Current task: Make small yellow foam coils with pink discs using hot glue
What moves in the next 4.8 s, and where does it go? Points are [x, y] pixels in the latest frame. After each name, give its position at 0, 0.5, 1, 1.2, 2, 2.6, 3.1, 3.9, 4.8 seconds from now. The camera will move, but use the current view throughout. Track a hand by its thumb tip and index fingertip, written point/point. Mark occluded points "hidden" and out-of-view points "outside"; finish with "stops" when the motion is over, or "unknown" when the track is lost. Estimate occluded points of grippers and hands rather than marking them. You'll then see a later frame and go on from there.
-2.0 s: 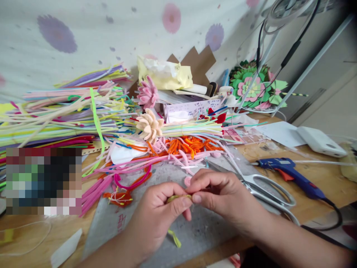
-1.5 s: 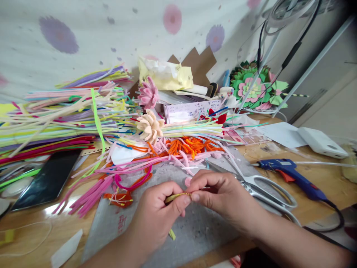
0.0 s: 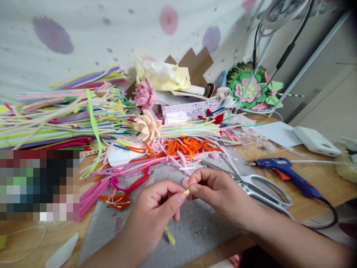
yellow foam strip: [186, 193] [186, 194] [187, 193] [187, 196] [170, 204] [184, 191] [185, 194] [185, 191] [179, 182]
white stamen thread with yellow coil: [190, 197] [191, 199] [190, 193] [189, 197] [189, 199] [189, 191] [188, 195] [193, 192] [185, 182]
left hand: [182, 193]/[187, 202] [182, 193]/[186, 204] [182, 192]/[186, 202] [184, 195]/[188, 205] [185, 198]/[191, 207] [180, 189]/[183, 200] [183, 194]/[186, 203] [182, 189]/[184, 201] [178, 182]/[178, 190]
right hand: [186, 186]/[192, 193] [189, 189]/[197, 193] [186, 201]/[190, 194] [184, 199]/[192, 196] [184, 204]/[198, 199] [188, 198]/[186, 191] [184, 195]/[193, 193] [203, 190]/[195, 178] [291, 165]/[289, 171]

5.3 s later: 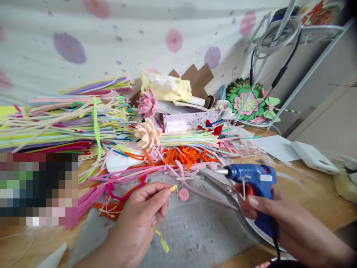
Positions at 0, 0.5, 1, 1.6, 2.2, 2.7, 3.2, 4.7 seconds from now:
yellow foam strip: [172, 189] [170, 188] [172, 192] [173, 193] [174, 194] [173, 192] [177, 197] [187, 212]
blue hot glue gun: [258, 186] [227, 206] [228, 210] [229, 210] [230, 211] [256, 176] [277, 184] [278, 189]
white stamen thread with yellow coil: [177, 191] [174, 189] [176, 192] [176, 194] [178, 197] [176, 193] [181, 198] [194, 216]
left hand: [172, 189]/[174, 193] [169, 189]/[173, 192] [170, 191]/[174, 193] [170, 193]/[175, 192] [170, 194]/[175, 196] [171, 192]/[173, 196] [174, 196]/[176, 201] [181, 212]/[186, 216]
right hand: [246, 195]/[241, 194] [211, 224]/[213, 221] [214, 225]/[223, 235] [215, 223]/[224, 233] [213, 225]/[221, 232] [247, 180]/[249, 190] [278, 174]/[288, 185] [192, 212]/[193, 215]

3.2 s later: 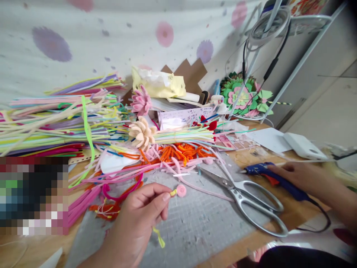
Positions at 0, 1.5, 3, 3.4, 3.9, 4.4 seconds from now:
yellow foam strip: [172, 194] [183, 208] [165, 221] [180, 208] [181, 209] [172, 193]
white stamen thread with yellow coil: [176, 195] [191, 211] [186, 218] [183, 208] [183, 210] [175, 191]
left hand: [170, 193]/[172, 198] [178, 209]/[182, 212] [183, 218]/[187, 229] [176, 206]/[179, 216] [178, 208]/[181, 219] [173, 191]/[168, 208]
right hand: [271, 165]/[280, 176] [188, 207]/[189, 210] [179, 236]/[194, 218] [186, 220]/[184, 207] [178, 210]/[187, 212] [228, 193]/[223, 189]

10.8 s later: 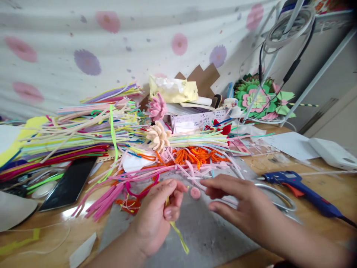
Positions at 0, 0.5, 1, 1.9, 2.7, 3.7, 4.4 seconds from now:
yellow foam strip: [174, 226] [178, 256] [178, 236] [178, 209] [194, 196] [205, 185] [221, 175]
white stamen thread with yellow coil: [187, 186] [177, 171] [127, 199] hidden hidden hidden hidden
left hand: [178, 180]/[184, 191] [193, 208]/[194, 218] unknown
right hand: [207, 203]/[197, 189] [175, 173]/[178, 177] [128, 193]/[125, 199] [183, 202]/[191, 209] [200, 189]/[206, 195] [219, 169]/[223, 172] [237, 157]/[242, 161]

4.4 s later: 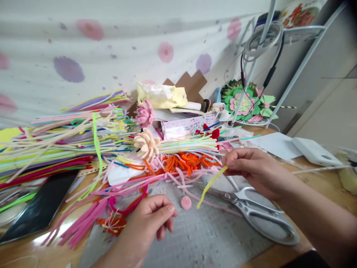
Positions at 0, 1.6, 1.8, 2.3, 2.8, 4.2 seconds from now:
yellow foam strip: [209, 185] [157, 230] [159, 196] [152, 199] [155, 208] [155, 207]
white stamen threads: hidden [183, 187] [183, 188] [180, 194] [172, 202] [174, 208]
left hand: [176, 203]/[176, 218] [169, 193]/[166, 198] [170, 194]/[166, 185] [165, 191]/[163, 181] [173, 199]/[168, 183] [171, 199]/[169, 188]
right hand: [224, 164]/[229, 168] [218, 218]/[214, 222] [190, 183]/[184, 187] [178, 186]/[180, 190] [173, 212]/[176, 200] [188, 185]/[193, 197]

